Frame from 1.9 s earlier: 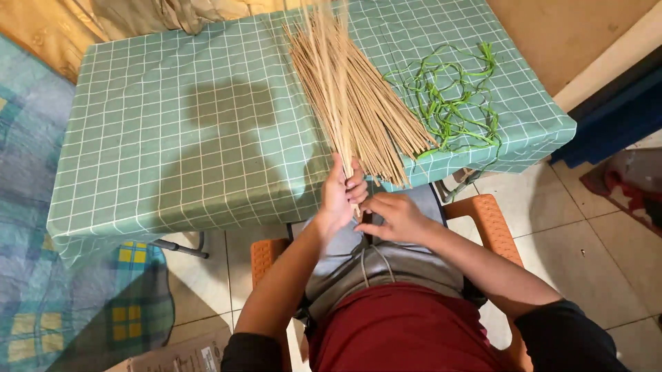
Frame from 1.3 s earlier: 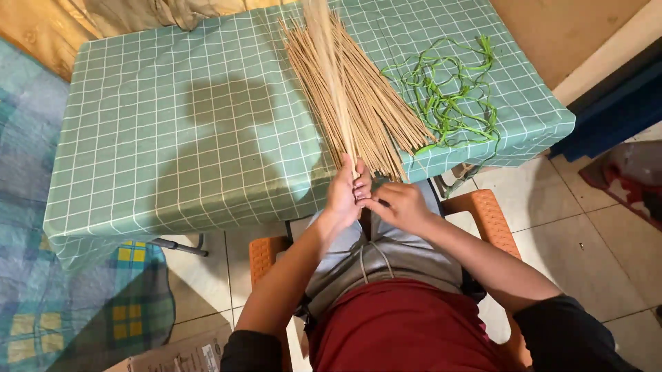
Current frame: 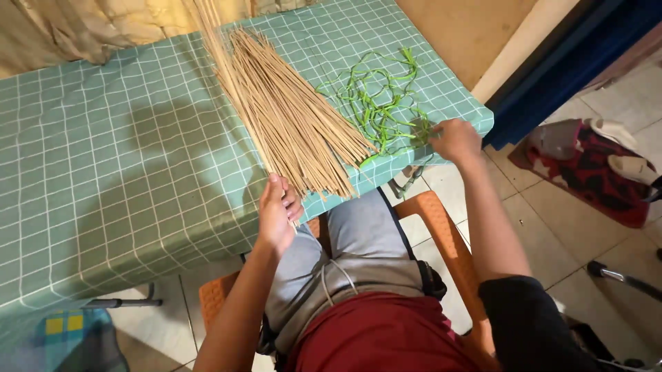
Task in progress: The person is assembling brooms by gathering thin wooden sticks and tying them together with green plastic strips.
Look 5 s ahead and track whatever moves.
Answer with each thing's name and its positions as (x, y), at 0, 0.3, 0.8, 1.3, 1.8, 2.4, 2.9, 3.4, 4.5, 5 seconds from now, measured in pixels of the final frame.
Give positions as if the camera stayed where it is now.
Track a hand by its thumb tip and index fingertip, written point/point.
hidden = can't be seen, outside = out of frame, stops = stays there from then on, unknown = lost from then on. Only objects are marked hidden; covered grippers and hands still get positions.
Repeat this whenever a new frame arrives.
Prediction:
bundle of thin wooden sticks: (242, 112) (238, 112) (233, 111) (215, 125) (187, 138) (205, 132) (208, 133) (221, 128) (239, 121) (255, 128)
green plastic strip: (414, 116) (417, 115) (346, 83) (301, 113) (299, 119) (300, 117) (327, 98) (330, 49) stops
left hand: (270, 173)/(285, 187) (265, 173)/(281, 186) (267, 176)/(285, 175) (254, 175)/(268, 172) (221, 177)/(249, 177) (232, 176)/(259, 181) (234, 178)/(260, 182) (245, 176)/(270, 182) (257, 173)/(280, 185) (289, 174)/(296, 187)
right hand: (432, 140)/(434, 132) (432, 119)/(431, 119) (383, 24)/(360, 12) (316, 162)/(316, 158) (315, 168)/(318, 165) (327, 171)/(326, 171) (351, 111)/(346, 114) (326, 156)/(337, 160) (319, 175)/(316, 185) (302, 217)/(311, 224)

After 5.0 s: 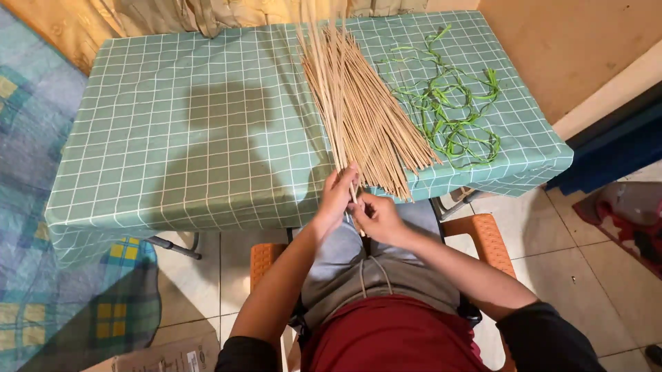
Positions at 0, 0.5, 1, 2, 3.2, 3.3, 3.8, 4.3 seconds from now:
bundle of thin wooden sticks: (332, 114) (306, 131) (290, 122) (320, 117) (314, 106) (316, 106) (320, 115) (310, 116)
left hand: (352, 162)/(354, 177) (340, 160)/(344, 171) (288, 150)/(319, 164) (328, 155)/(348, 167) (323, 155)/(337, 162) (328, 156)/(339, 161) (341, 158)/(354, 173) (297, 154)/(334, 167)
right hand: (353, 206)/(360, 214) (349, 219)/(356, 222) (345, 233)/(346, 221) (351, 222)/(364, 215) (414, 159)/(415, 141) (413, 158)/(412, 141) (359, 206)/(355, 193) (349, 245)/(350, 211)

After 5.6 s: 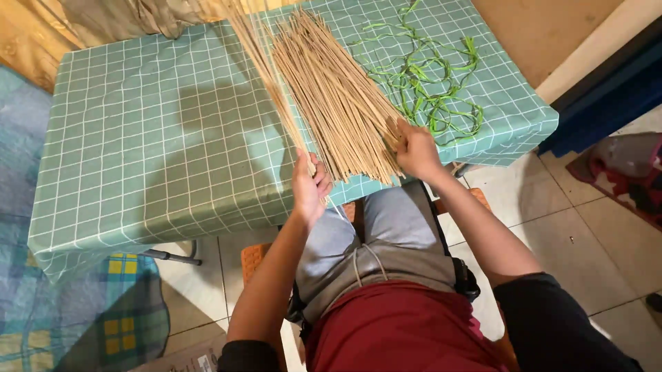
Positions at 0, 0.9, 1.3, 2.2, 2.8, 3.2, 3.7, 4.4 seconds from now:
bundle of thin wooden sticks: (279, 105) (279, 115) (272, 118) (320, 104) (294, 105) (284, 105) (280, 106) (276, 106)
thin wooden stick: hidden hidden hidden hidden (364, 88) (362, 88) (364, 76) (387, 72)
left hand: (295, 149)/(316, 161) (308, 144)/(320, 161) (277, 149)/(308, 157) (323, 155)/(340, 168) (300, 146)/(321, 160) (292, 145)/(312, 158) (290, 145)/(312, 158) (296, 142)/(310, 156)
right hand: (398, 144)/(398, 124) (337, 211)/(337, 198) (342, 225)/(341, 213) (344, 207)/(352, 200) (405, 141)/(400, 124) (401, 136)/(398, 124) (396, 142)/(393, 127) (411, 129)/(413, 111)

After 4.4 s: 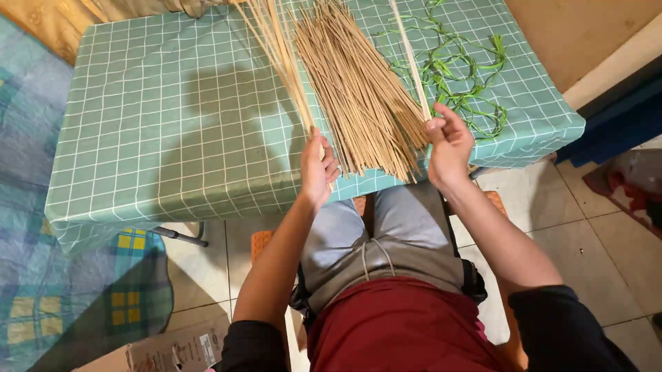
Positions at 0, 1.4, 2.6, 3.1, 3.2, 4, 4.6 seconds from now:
bundle of thin wooden sticks: (297, 91) (298, 101) (404, 82) (386, 90) (385, 93) (330, 126) (335, 107)
left hand: (313, 130)/(326, 145) (304, 132)/(328, 148) (375, 165)/(379, 191) (371, 166)/(384, 181) (375, 168)/(376, 171) (300, 87)/(331, 116) (324, 114)/(357, 119)
right hand: (431, 125)/(435, 106) (342, 211)/(349, 185) (402, 107)/(375, 105) (386, 91)/(372, 121) (387, 98)/(372, 127) (353, 178)/(347, 200) (372, 168)/(371, 197)

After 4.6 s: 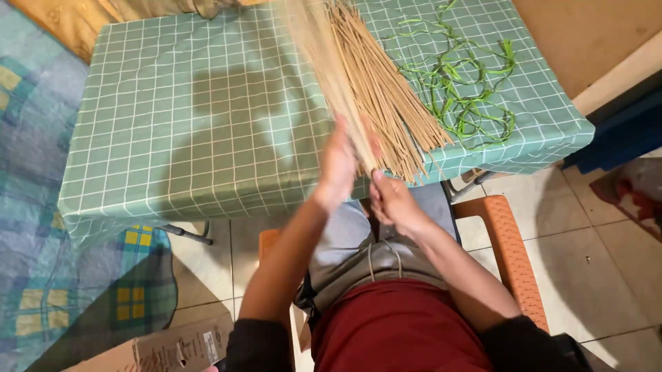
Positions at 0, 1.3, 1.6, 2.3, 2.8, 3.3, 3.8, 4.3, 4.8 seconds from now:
bundle of thin wooden sticks: (346, 109) (333, 92) (331, 89) (327, 93) (330, 92) (327, 92) (322, 94) stops
left hand: (336, 115)/(368, 120) (331, 119)/(343, 136) (329, 121)/(343, 137) (328, 123)/(344, 134) (331, 123)/(352, 127) (332, 124)/(349, 132) (323, 122)/(343, 132) (316, 123)/(339, 133) (316, 124)/(338, 136)
right hand: (381, 170)/(379, 199) (393, 148)/(402, 139) (396, 148)/(395, 147) (366, 186)/(364, 182) (352, 188)/(354, 185) (354, 187)/(354, 189) (348, 189)/(353, 186) (346, 200)/(346, 189) (374, 146)/(381, 141)

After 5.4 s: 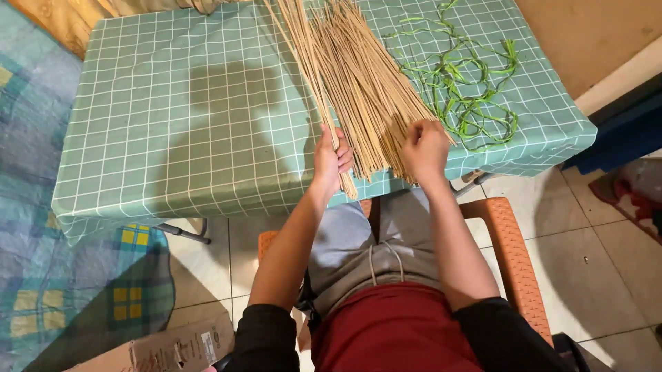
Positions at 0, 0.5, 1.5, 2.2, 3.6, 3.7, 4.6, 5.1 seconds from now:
thin wooden stick: hidden hidden hidden hidden hidden hidden (366, 107) (373, 95)
left hand: (320, 124)/(341, 135) (323, 123)/(346, 135) (336, 120)/(343, 134) (335, 125)/(345, 135) (310, 125)/(339, 129) stops
right hand: (413, 130)/(411, 132) (386, 139)/(387, 139) (373, 150)/(367, 138) (369, 149)/(365, 149) (344, 198)/(364, 181) (341, 197)/(363, 182) (393, 152)/(395, 147) (433, 132)/(429, 131)

